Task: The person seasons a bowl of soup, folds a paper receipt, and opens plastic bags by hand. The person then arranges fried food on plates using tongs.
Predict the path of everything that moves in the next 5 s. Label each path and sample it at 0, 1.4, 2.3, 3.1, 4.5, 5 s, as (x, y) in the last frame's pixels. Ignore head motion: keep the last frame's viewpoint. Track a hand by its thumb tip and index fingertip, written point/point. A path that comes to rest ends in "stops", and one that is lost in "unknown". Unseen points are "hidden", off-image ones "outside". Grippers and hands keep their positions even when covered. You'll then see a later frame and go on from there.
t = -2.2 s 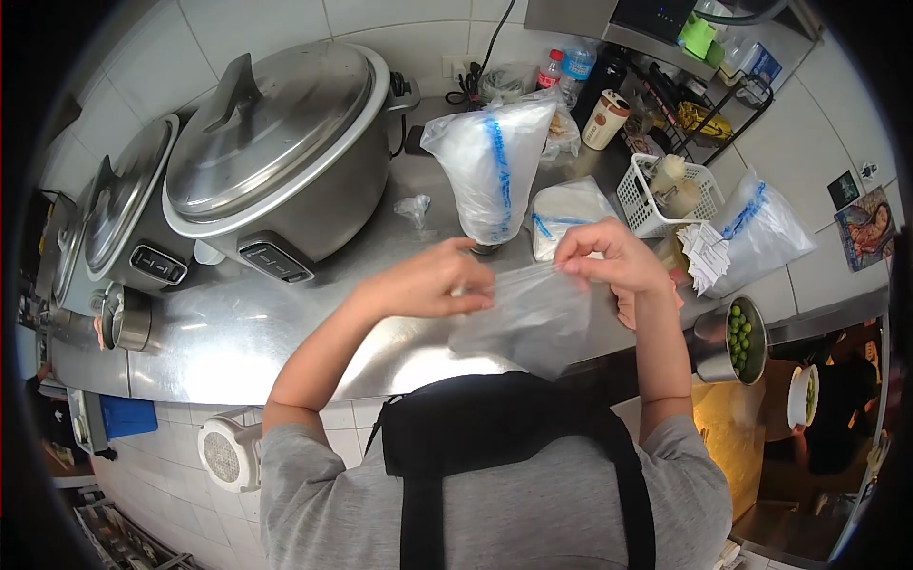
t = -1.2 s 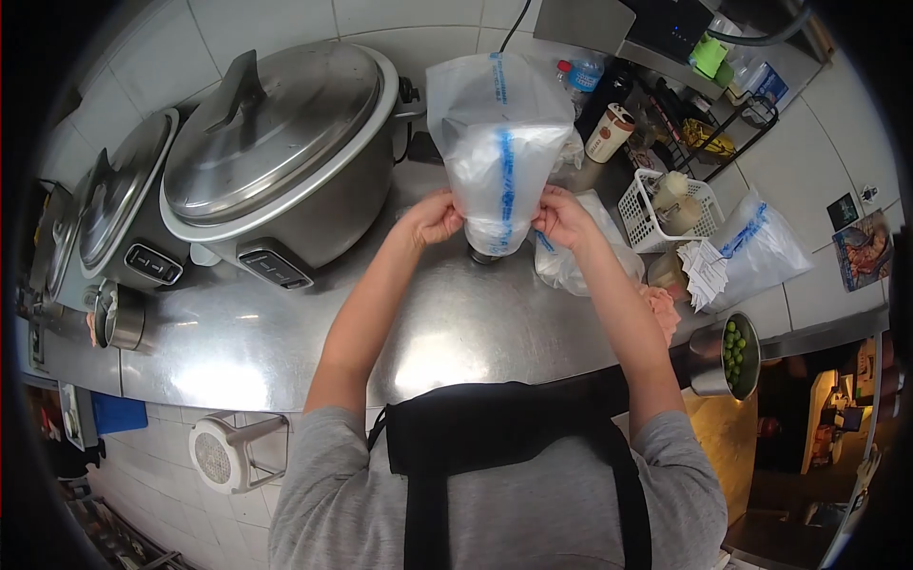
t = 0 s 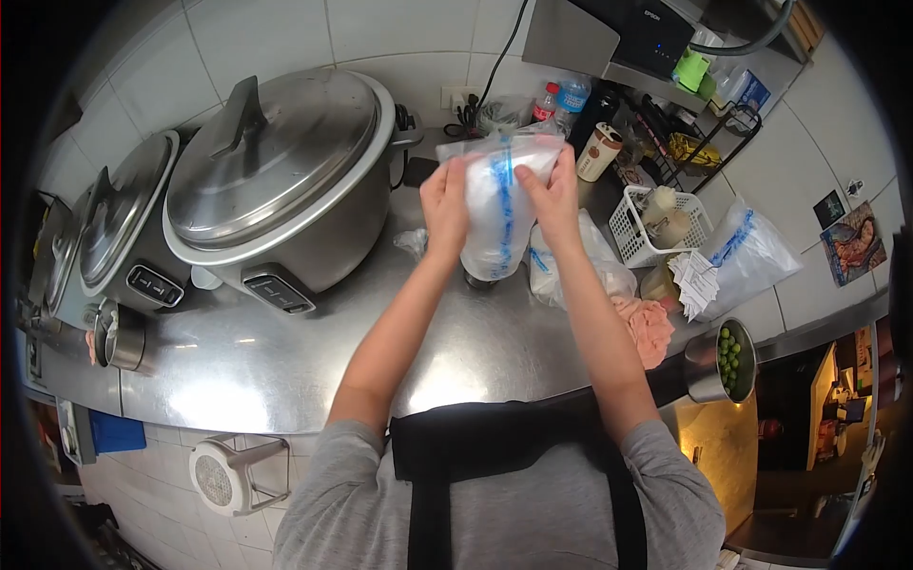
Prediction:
clear plastic bag with blue print: hidden hidden hidden (615, 317) (591, 298) (559, 295)
clear plastic bag with blue print: hidden hidden hidden (611, 349) (476, 358) (476, 358)
left hand: (466, 164)/(476, 155) (721, 459)/(726, 449) (586, 346)/(599, 322) (583, 346)/(586, 289) (554, 323)/(557, 296) (536, 304)/(534, 293)
right hand: (521, 164)/(536, 140) (641, 331)/(646, 328) (598, 278)/(598, 277) (656, 293)/(653, 301) (641, 298)/(637, 287) (602, 295)/(598, 277)

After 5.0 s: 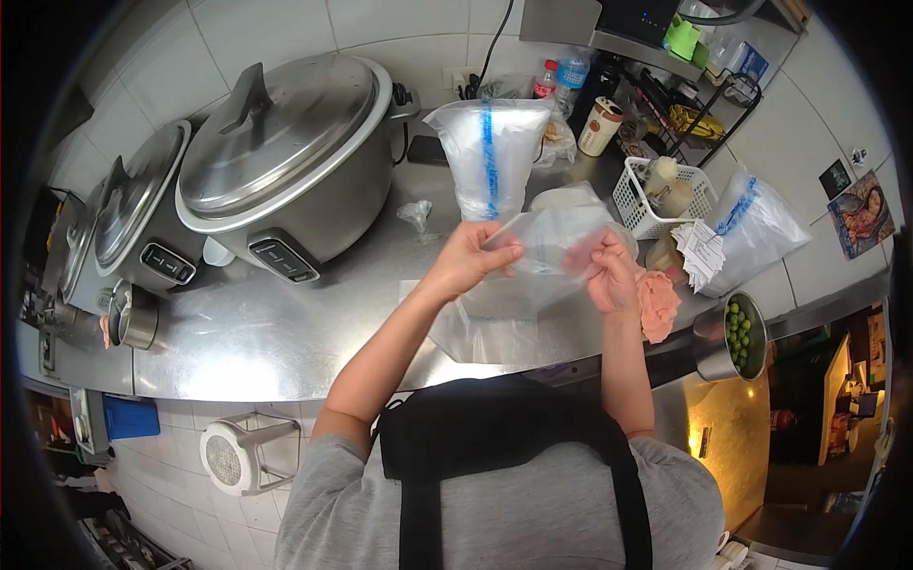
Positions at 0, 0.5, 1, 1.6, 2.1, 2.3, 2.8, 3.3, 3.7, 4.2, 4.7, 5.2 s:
clear plastic bag with blue print: (549, 249) (479, 244) (507, 279) (536, 275) (498, 210) (501, 238) (488, 181) (514, 136) (499, 156) (493, 150) (485, 148) (482, 156)
left hand: (525, 257)/(524, 248) (445, 242)/(442, 221) (499, 252)/(496, 247) (502, 286)/(500, 271) (477, 187)/(493, 214) (484, 216)/(494, 231) (457, 112)/(468, 126) (454, 125)/(471, 127) (460, 177)/(466, 178) (480, 148)/(481, 138) (474, 124)/(464, 96) (482, 170)/(469, 159)
right hand: (595, 250)/(589, 233) (532, 234)/(535, 231) (534, 218)/(545, 223) (555, 235)/(555, 232) (575, 162)/(567, 181) (535, 183)/(536, 198) (565, 122)/(559, 126) (533, 108)/(522, 110) (527, 167)/(519, 166) (499, 157)/(511, 137) (514, 140)/(525, 116) (493, 168)/(507, 151)

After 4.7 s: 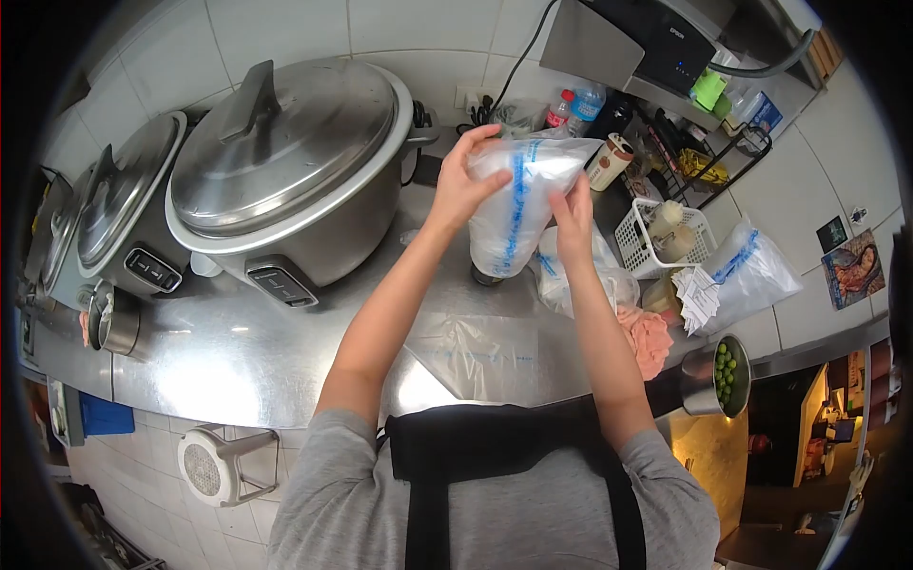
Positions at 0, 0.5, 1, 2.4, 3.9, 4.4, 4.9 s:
clear plastic bag with blue print: (476, 356) (476, 356) (476, 356) (519, 306) (547, 290) (539, 319) (533, 314)
left hand: (511, 170)/(500, 134) (506, 213)/(490, 198) (442, 287)/(438, 264) (501, 315)/(501, 302) (537, 297)/(530, 285) (529, 301)/(543, 280) (531, 306)/(522, 299)
right hand: (550, 192)/(558, 162) (520, 214)/(530, 193) (525, 308)/(529, 290) (556, 304)/(563, 298) (560, 290)/(563, 261) (545, 290)/(558, 283) (564, 251)/(566, 246)

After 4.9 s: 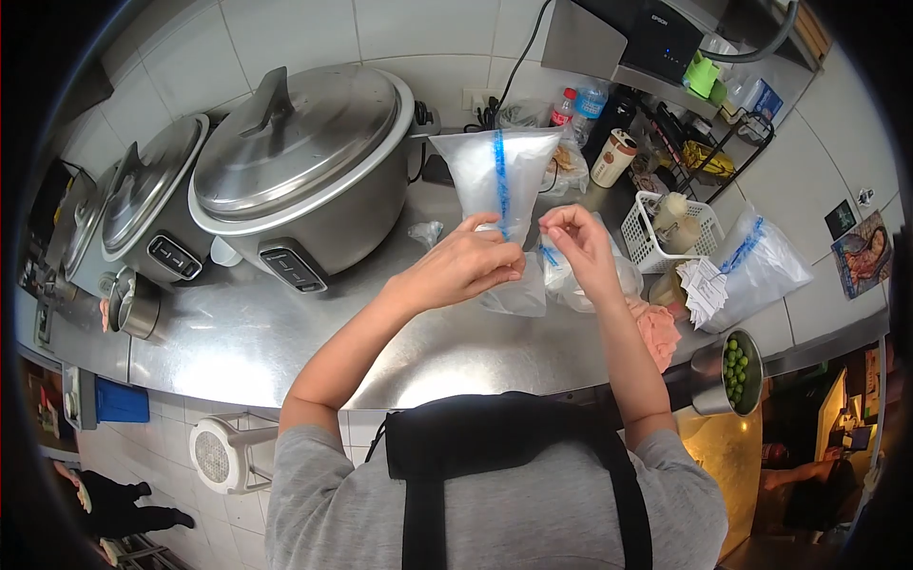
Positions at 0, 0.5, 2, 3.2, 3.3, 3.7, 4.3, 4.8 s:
clear plastic bag with blue print: (514, 285) (525, 267) (508, 177) (507, 180) (511, 181) (508, 200) stops
left hand: (515, 280)/(506, 273) (483, 231)/(469, 254) (496, 216)/(483, 195) (488, 194)/(470, 175) (487, 222)/(470, 202) (340, 361)/(350, 358) (178, 367)/(181, 364) (115, 328)/(116, 327)
right hand: (549, 228)/(551, 224) (562, 244)/(564, 252) (507, 206)/(524, 180) (502, 204)/(523, 178) (506, 209)/(525, 183) (519, 275)/(534, 249) (272, 326)/(270, 312) (320, 333)/(320, 322)

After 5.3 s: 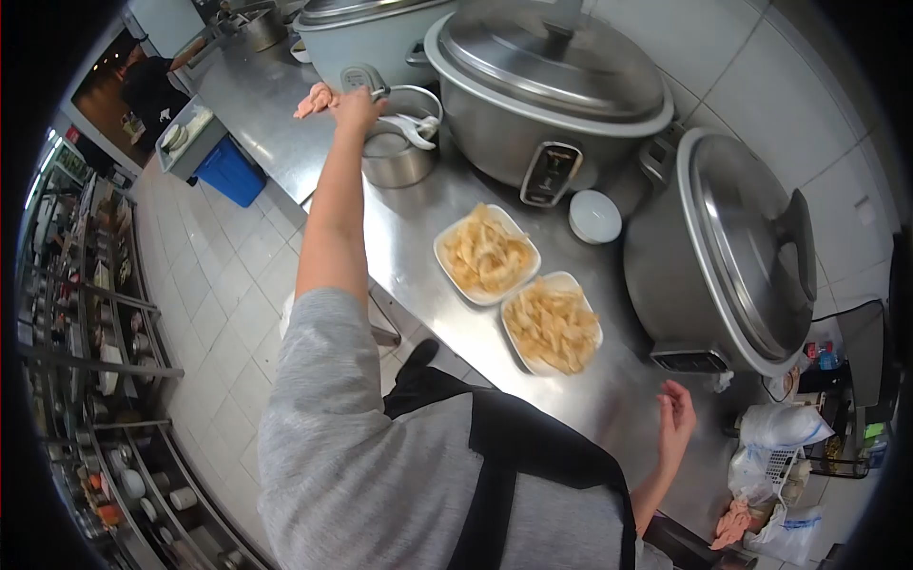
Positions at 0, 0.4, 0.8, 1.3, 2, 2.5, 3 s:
metal tongs: (379, 95) (371, 92) (332, 120) (435, 238) (549, 315) (595, 321) (572, 336)
left hand: (384, 105)/(367, 94) (376, 76)/(371, 68) (310, 138)/(303, 130) (395, 248)/(404, 243) (398, 241)/(399, 235) stops
right hand: (665, 397)/(669, 384) (583, 340)/(587, 330) (508, 299)/(513, 286) (432, 294)/(442, 269) (546, 335)/(560, 337) (594, 345)/(599, 348) (585, 358)/(593, 362)

